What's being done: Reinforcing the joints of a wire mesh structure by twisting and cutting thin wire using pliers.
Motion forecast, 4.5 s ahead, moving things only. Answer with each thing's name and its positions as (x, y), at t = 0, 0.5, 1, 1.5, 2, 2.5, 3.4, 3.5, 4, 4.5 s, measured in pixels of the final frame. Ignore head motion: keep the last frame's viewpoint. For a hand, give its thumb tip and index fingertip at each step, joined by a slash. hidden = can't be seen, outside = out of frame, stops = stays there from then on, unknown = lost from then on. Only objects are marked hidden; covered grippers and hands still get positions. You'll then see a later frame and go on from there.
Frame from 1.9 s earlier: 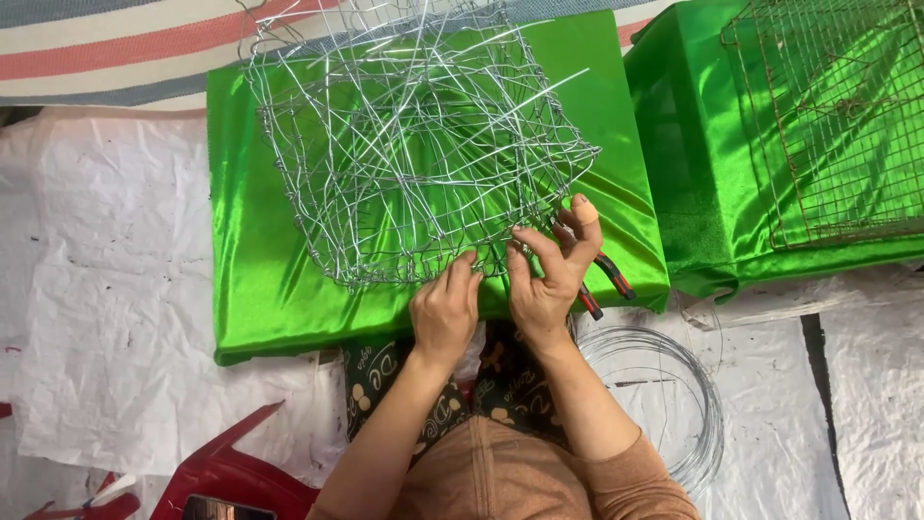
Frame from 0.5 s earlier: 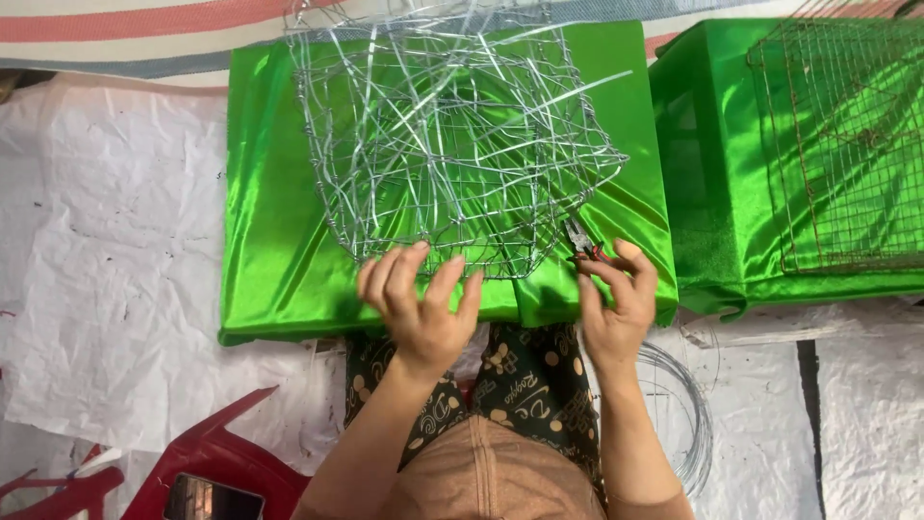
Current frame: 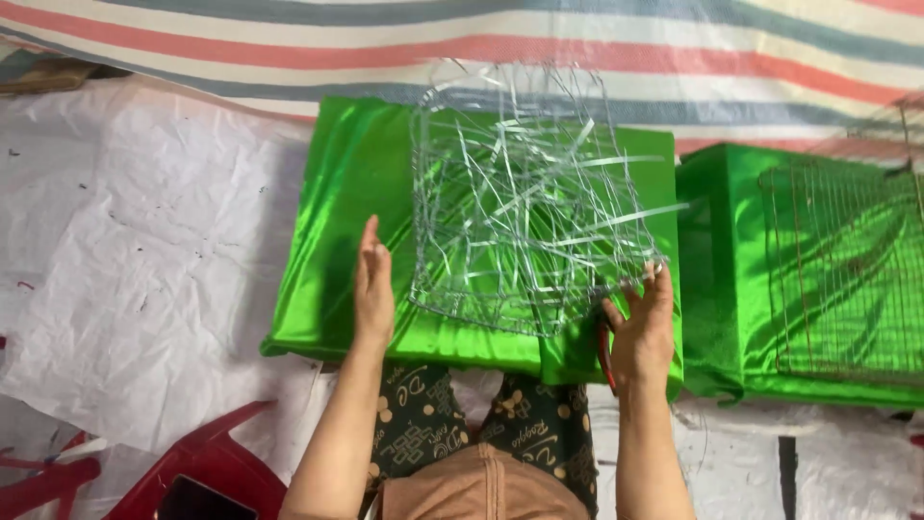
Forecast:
silver wire mesh cage: (523, 202) (525, 214) (524, 215) (515, 229) (521, 234) (507, 243) (491, 191) (494, 184) (518, 179) (518, 188)
left hand: (377, 245)/(371, 220) (399, 209)/(411, 187) (384, 180)/(420, 147) (370, 157)/(406, 138) (447, 163)/(441, 119) (449, 152)/(464, 105) (545, 374)/(487, 305) (532, 324)/(479, 267) (468, 272)/(421, 240) (440, 301)/(426, 286)
right hand: (668, 288)/(666, 261) (654, 226)/(633, 202) (631, 305)/(641, 260) (627, 311)/(641, 268) (639, 281)/(648, 242) (561, 341)/(627, 290) (615, 188)/(615, 168) (609, 187)/(619, 169) (614, 238)/(626, 235) (604, 263)/(625, 245)

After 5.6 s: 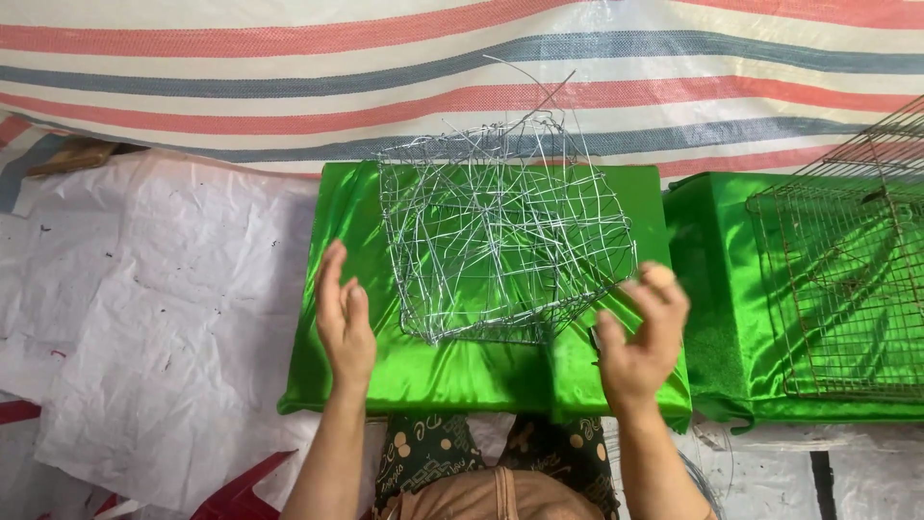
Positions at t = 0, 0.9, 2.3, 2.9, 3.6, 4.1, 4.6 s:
silver wire mesh cage: (498, 235) (492, 240) (492, 257) (477, 247) (481, 230) (478, 223) (491, 223)
left hand: (353, 284)/(341, 248) (388, 213)/(361, 178) (364, 164)/(402, 131) (529, 427)/(503, 385) (532, 382)/(513, 354) (501, 357)/(487, 354) (541, 375)/(546, 357)
right hand: (599, 305)/(619, 281) (593, 279)/(628, 236) (569, 390)/(609, 328) (578, 328)/(596, 271) (632, 259)/(619, 246) (621, 210)/(594, 222) (586, 290)/(576, 296)

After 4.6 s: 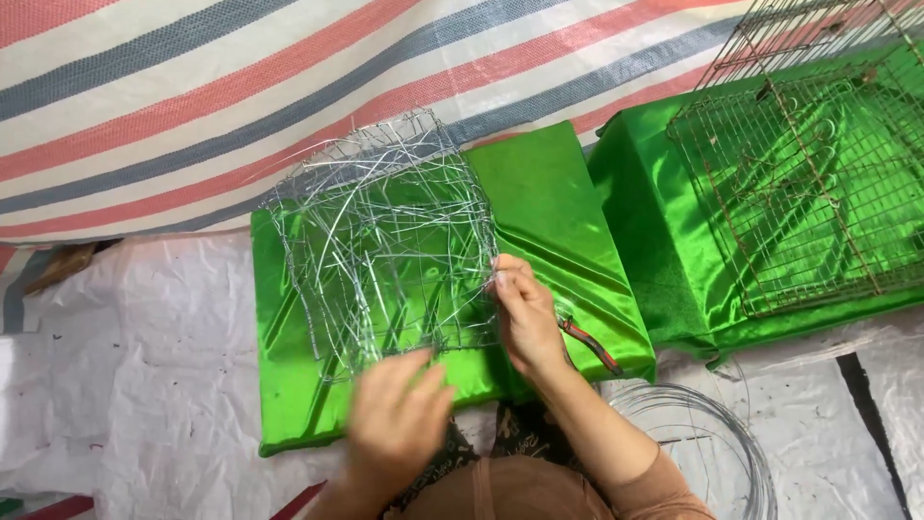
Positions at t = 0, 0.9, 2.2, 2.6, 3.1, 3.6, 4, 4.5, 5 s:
silver wire mesh cage: (387, 243) (395, 258) (390, 256) (394, 253) (394, 257) (397, 258) (399, 262) (403, 259) (397, 268)
left hand: (447, 385)/(439, 368) (491, 322)/(473, 313) (491, 345)/(466, 309) (516, 342)/(490, 328) (495, 375)/(502, 337) (366, 388)/(353, 366) (384, 393)/(369, 383) (394, 372)/(373, 377) (362, 382)/(324, 362)
right hand: (496, 282)/(488, 290) (477, 161)/(476, 147) (446, 143)/(438, 126) (445, 145)/(435, 128) (438, 143)/(437, 123) (513, 163)/(521, 122) (436, 381)/(442, 349) (403, 379)/(451, 365) (434, 376)/(441, 350)

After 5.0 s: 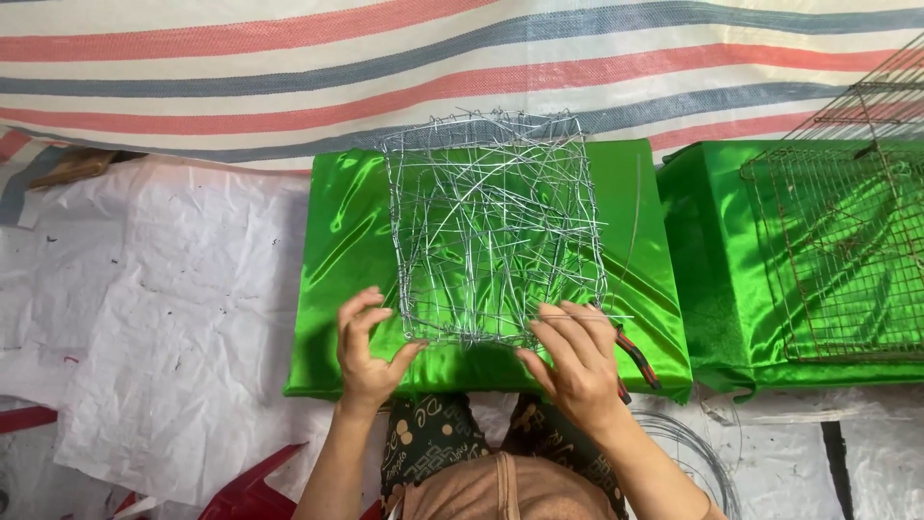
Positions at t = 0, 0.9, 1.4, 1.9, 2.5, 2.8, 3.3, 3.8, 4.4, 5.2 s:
silver wire mesh cage: (495, 231) (494, 224) (486, 222) (499, 217) (510, 215) (511, 210) (503, 209) (534, 201) (546, 202) (544, 201)
left hand: (424, 339)/(391, 311) (513, 340)/(500, 327) (489, 333)/(499, 325) (545, 325)/(555, 306) (555, 308)/(551, 304) (555, 306)/(553, 302) (581, 311)/(536, 321) (570, 303)/(536, 315) (560, 298)/(540, 311) (569, 300)/(554, 303)
right hand: (512, 344)/(526, 319) (554, 323)/(548, 316) (596, 333)/(609, 320) (572, 330)/(581, 315) (559, 332)/(569, 310) (562, 334)/(569, 306) (579, 310)/(581, 290) (577, 282)/(569, 278) (576, 294)/(577, 284) (577, 276)/(579, 280)

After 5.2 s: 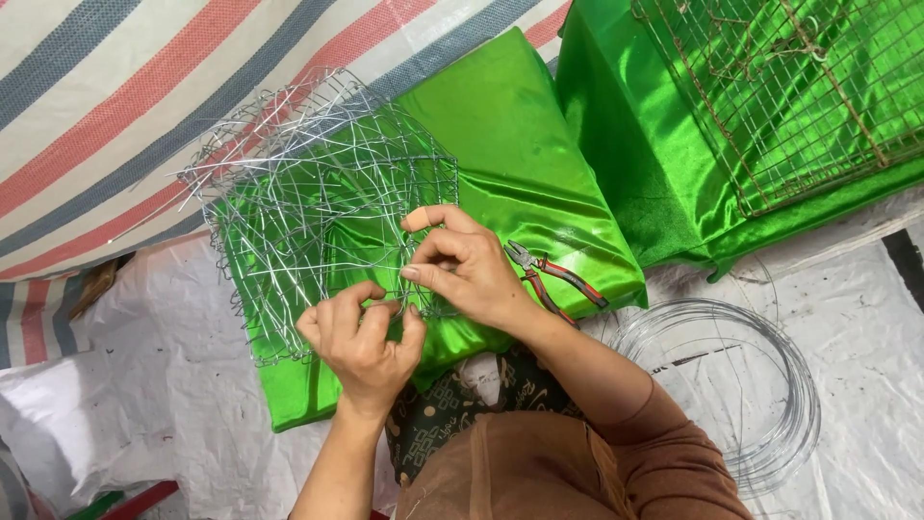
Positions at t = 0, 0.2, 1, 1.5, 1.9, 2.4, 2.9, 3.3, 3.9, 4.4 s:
silver wire mesh cage: (328, 214) (321, 214) (318, 232) (315, 233) (311, 235) (311, 234) (316, 235) (322, 233) (321, 228) (312, 241)
red and black pliers: (546, 276) (546, 276) (546, 276) (546, 276) (546, 276) (546, 276) (546, 276) (545, 277) (562, 294) (511, 327)
left hand: (409, 300)/(400, 307) (411, 301)/(400, 314) (421, 310)/(421, 305) (422, 313)/(418, 308) (421, 312)/(416, 319) (423, 314)/(416, 312) (419, 316)/(413, 309) (415, 314)/(416, 297) (423, 311)/(421, 299) (432, 317)/(435, 303)
right hand: (402, 274)/(413, 274) (405, 272)/(414, 273) (433, 306)/(429, 286) (453, 293)/(443, 281) (406, 218)/(411, 217) (426, 241)/(403, 243) (442, 295)/(432, 290) (538, 300)/(556, 278) (567, 299)/(563, 308) (529, 382)/(531, 376)

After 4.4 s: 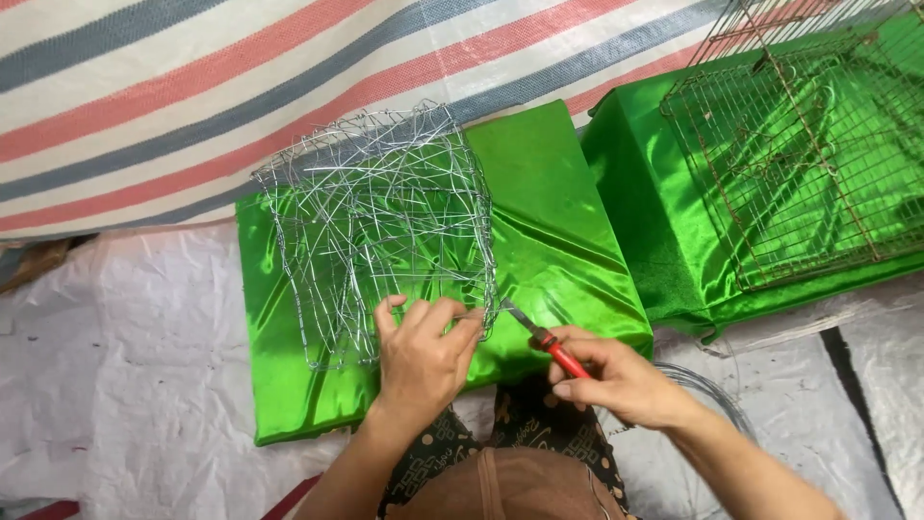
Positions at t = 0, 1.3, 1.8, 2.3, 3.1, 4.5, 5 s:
red and black pliers: (547, 342) (521, 311) (524, 326) (533, 339) (560, 316) (588, 328) (588, 328)
left hand: (477, 323)/(481, 311) (478, 323)/(479, 326) (470, 304)/(467, 304) (468, 293)/(485, 273) (469, 266)/(513, 232) (478, 325)/(477, 282) (470, 328)/(483, 285)
right hand: (558, 396)/(556, 393) (579, 342)/(580, 327) (578, 350)/(575, 322) (577, 365)/(588, 357) (568, 339)/(577, 325) (480, 328)/(479, 307) (478, 333)/(477, 310)

